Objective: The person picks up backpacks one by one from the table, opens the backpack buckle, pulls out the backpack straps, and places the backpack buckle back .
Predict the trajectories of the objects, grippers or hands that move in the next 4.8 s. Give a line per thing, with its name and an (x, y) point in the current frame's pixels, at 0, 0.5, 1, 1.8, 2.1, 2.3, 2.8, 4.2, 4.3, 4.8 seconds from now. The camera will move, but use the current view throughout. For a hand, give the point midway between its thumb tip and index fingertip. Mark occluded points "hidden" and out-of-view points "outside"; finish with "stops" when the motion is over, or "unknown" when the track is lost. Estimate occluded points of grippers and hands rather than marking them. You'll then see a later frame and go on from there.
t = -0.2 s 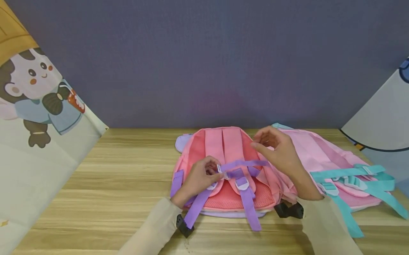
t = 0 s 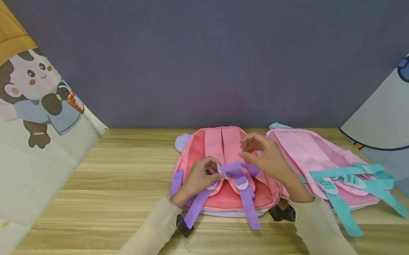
right hand: (243, 150) (221, 170) (224, 171) (234, 170) (239, 170) (241, 169) (246, 168) (263, 169) stops

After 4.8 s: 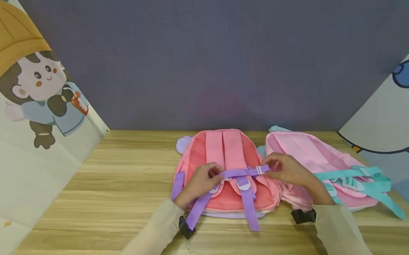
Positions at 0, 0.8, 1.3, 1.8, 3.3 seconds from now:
coral pink backpack with purple straps: (226, 174) (226, 173) (225, 173) (226, 173) (209, 173)
left hand: (225, 176) (218, 171) (211, 171) (210, 171) (183, 172)

